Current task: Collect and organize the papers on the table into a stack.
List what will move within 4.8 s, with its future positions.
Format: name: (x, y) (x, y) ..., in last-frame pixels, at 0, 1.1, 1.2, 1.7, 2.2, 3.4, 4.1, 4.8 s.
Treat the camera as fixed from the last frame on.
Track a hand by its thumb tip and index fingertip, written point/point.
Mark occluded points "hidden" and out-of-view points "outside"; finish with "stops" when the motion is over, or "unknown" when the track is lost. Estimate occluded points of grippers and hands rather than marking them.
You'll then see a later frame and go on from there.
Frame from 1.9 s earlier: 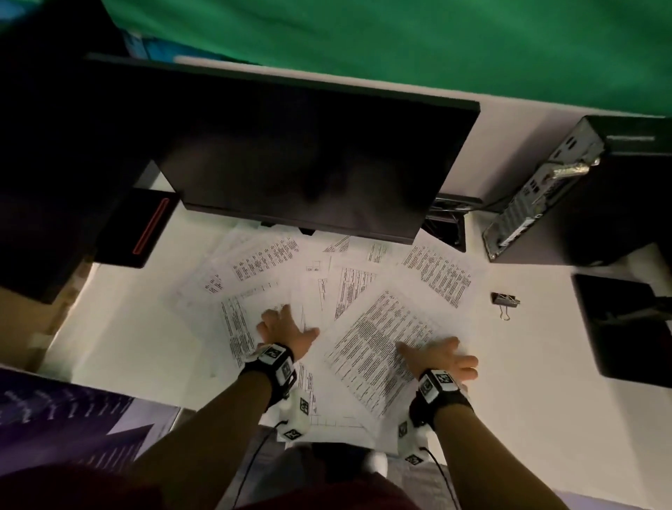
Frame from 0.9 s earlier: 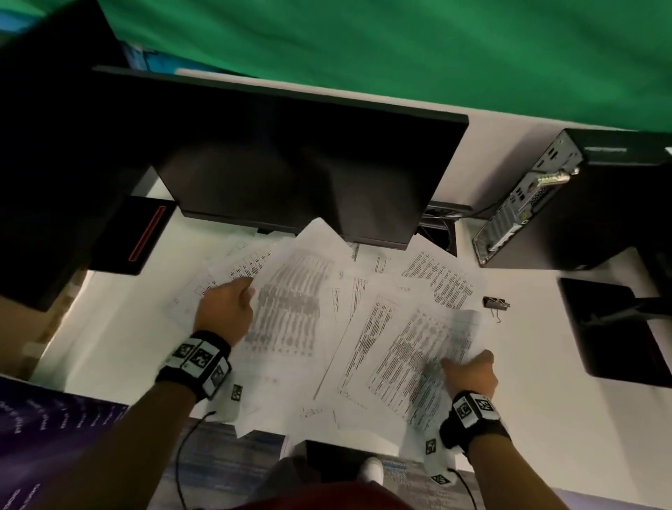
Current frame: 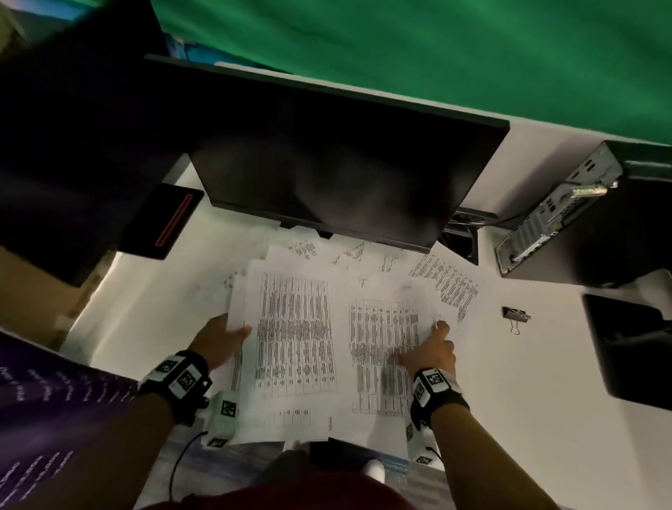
stack of printed papers: (380, 358) (390, 388) (398, 386) (433, 403) (433, 389) (453, 401) stops
left hand: (251, 326)/(249, 323) (350, 351)/(344, 336) (358, 351)/(353, 340) (360, 344)/(335, 329) (325, 310)/(315, 294) (362, 302)/(360, 294) (408, 360)/(413, 345) (361, 325)/(356, 308)
right hand: (395, 361)/(436, 329) (426, 396)/(435, 390) (427, 406)/(433, 391) (476, 434)/(477, 425) (476, 425)/(474, 407) (486, 432)/(485, 427) (493, 424)/(499, 430) (488, 438)/(491, 434)

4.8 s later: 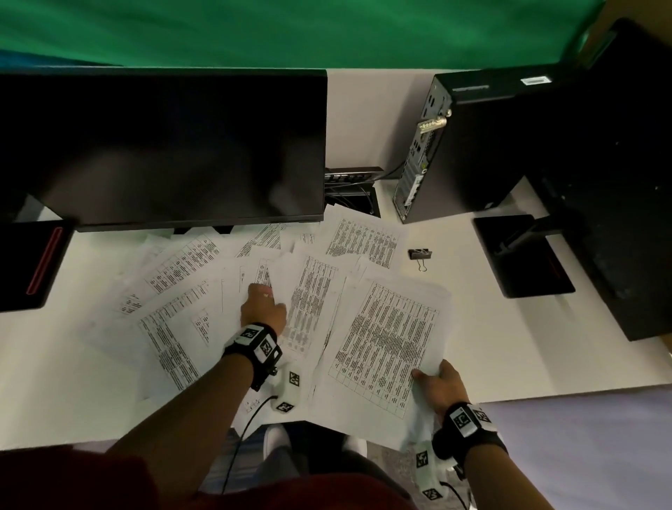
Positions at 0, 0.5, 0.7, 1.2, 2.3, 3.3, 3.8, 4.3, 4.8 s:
stack of printed papers: (382, 349) (375, 346) (381, 348) (360, 351) (370, 365) (370, 364) (368, 364) (367, 364) (378, 384)
bunch of printed table sheets: (304, 300) (233, 257) (280, 281) hidden hidden hidden hidden hidden hidden
bunch of printed table sheets: hidden hidden hidden (358, 247) (358, 247) (299, 263) (273, 299) (255, 292) (329, 306)
left hand: (275, 307)/(268, 293) (155, 240)/(151, 228) (223, 268)/(201, 252) (303, 322)/(301, 323) (293, 291)/(282, 283) (249, 291)/(247, 280) (230, 327)/(220, 311) (191, 309)/(191, 276) (275, 323)/(267, 289)
right hand: (415, 370)/(418, 365) (414, 364)/(411, 356) (412, 365)/(410, 361) (388, 360)/(407, 352) (409, 349)/(413, 351) (409, 357)/(413, 352) (401, 359)/(408, 353) (399, 362)/(408, 351) (409, 336)/(411, 351)

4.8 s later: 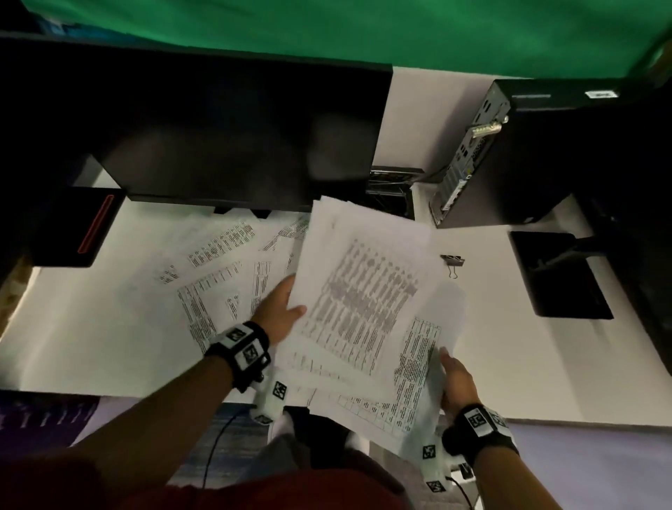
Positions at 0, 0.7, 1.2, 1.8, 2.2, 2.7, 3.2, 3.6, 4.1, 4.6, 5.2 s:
stack of printed papers: (397, 384) (387, 356) (388, 355) (398, 358) (400, 366) (401, 373) (393, 371) (396, 369) (387, 361) (371, 346) (392, 355)
fanned bunch of printed sheets: hidden (308, 296) (295, 281) (321, 278) (323, 340) (344, 352) (336, 328) (341, 335) (297, 238) (353, 328) (322, 217)
left hand: (305, 309)/(301, 275) (284, 314)/(244, 294) (269, 281)/(251, 252) (287, 283)/(279, 260) (277, 329)/(270, 323) (294, 315)/(289, 314) (284, 308)/(280, 307) (292, 326)/(291, 320) (235, 262)/(238, 250) (315, 349)/(302, 308) (264, 226)/(266, 207)
right hand: (435, 340)/(433, 356) (421, 364)/(428, 360) (420, 366)/(429, 359) (421, 367)/(427, 360) (416, 356)/(424, 357) (419, 348)/(428, 359) (425, 357)/(428, 356) (415, 351)/(427, 358) (419, 365)/(429, 362) (414, 352)/(427, 356) (427, 373)/(438, 365)

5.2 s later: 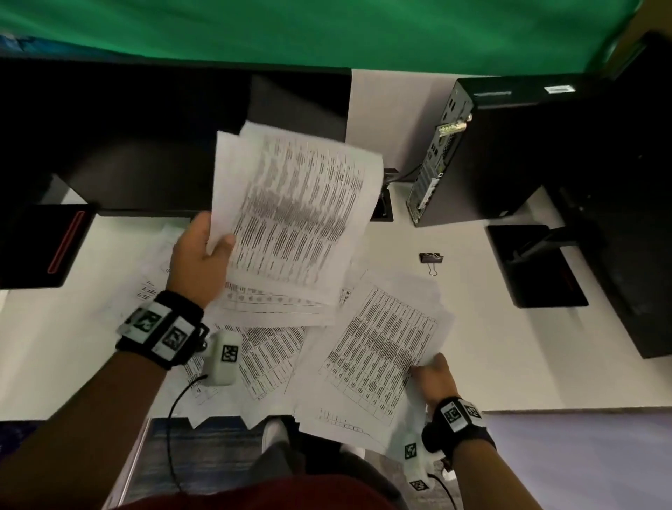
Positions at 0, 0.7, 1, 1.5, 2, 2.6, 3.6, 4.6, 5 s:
stack of printed papers: (376, 355) (371, 349) (364, 343) (351, 338) (354, 340) (334, 355) (345, 354) (353, 355) (354, 349)
few printed sheets: hidden (240, 325) (240, 325) (204, 334) (118, 310) hidden hidden hidden hidden
few printed sheets: hidden hidden hidden hidden hidden (259, 259) (260, 266) (321, 306) hidden
left hand: (233, 235)/(234, 216) (292, 330)/(288, 314) (201, 329)/(130, 342) (176, 345)/(144, 338) (85, 284)/(97, 277) (283, 308)/(285, 294) (235, 276)/(207, 269) (274, 310)/(264, 286) (294, 350)/(291, 330)
right hand: (411, 371)/(421, 363) (395, 371)/(415, 361) (393, 366)/(416, 356) (377, 362)/(404, 352) (374, 361)/(400, 351) (385, 330)/(395, 343) (377, 354)/(393, 350) (387, 345)/(400, 347) (378, 352)/(392, 350)

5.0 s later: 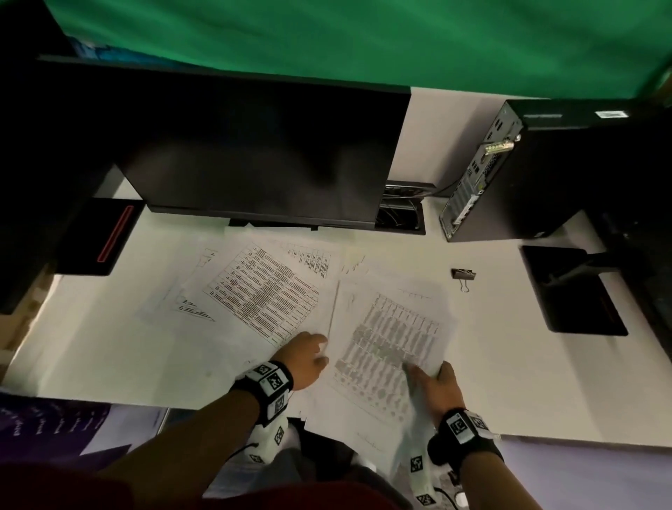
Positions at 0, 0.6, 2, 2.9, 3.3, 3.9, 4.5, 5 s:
stack of printed papers: (383, 360) (381, 364) (380, 363) (385, 368) (369, 362) (366, 360) (376, 366) (376, 367)
few printed sheets: (265, 294) (267, 293) (243, 288) (279, 248) (346, 335) (336, 342) hidden hidden
left hand: (326, 355)/(323, 334) (251, 300)/(191, 317) (206, 290)/(188, 291) (246, 261)/(245, 244) (307, 321)/(303, 315) (303, 311)/(284, 300) (266, 294)/(222, 296) (278, 307)/(242, 302)
right hand: (408, 364)/(421, 364) (408, 375)/(423, 366) (405, 375)/(422, 365) (405, 373)/(417, 363) (395, 368)/(417, 361) (416, 359)/(423, 361) (408, 375)/(426, 367) (410, 375)/(425, 367)

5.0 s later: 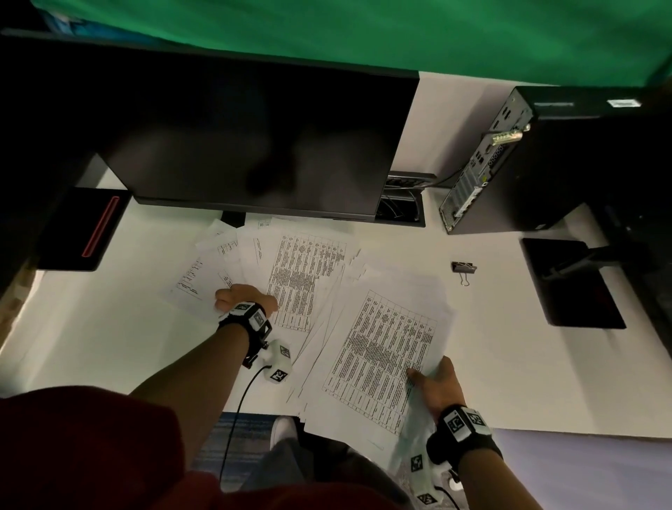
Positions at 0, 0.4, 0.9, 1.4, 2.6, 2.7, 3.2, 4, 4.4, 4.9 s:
stack of printed papers: (376, 363) (378, 364) (377, 366) (365, 354) (374, 350) (375, 351) (374, 351) (372, 351) (388, 368) (382, 358)
loose printed sheets: (257, 276) (257, 276) (257, 276) (257, 276) (267, 272) (266, 272) (281, 271) (282, 251) (296, 240) (284, 277)
few printed sheets: (302, 282) (285, 279) (273, 225) (351, 327) hidden hidden hidden hidden hidden hidden
left hand: (275, 303)/(237, 297) (245, 277)/(239, 266) (215, 240)/(217, 223) (317, 327)/(305, 304) (286, 298)/(224, 284) (286, 298)/(226, 285) (297, 299)/(252, 288) (244, 244)/(237, 229) (257, 247)/(261, 219) (320, 323)/(331, 305)
right hand: (410, 371)/(425, 363) (409, 372)/(423, 364) (405, 372)/(420, 362) (424, 349)/(427, 355) (413, 368)/(425, 363) stops

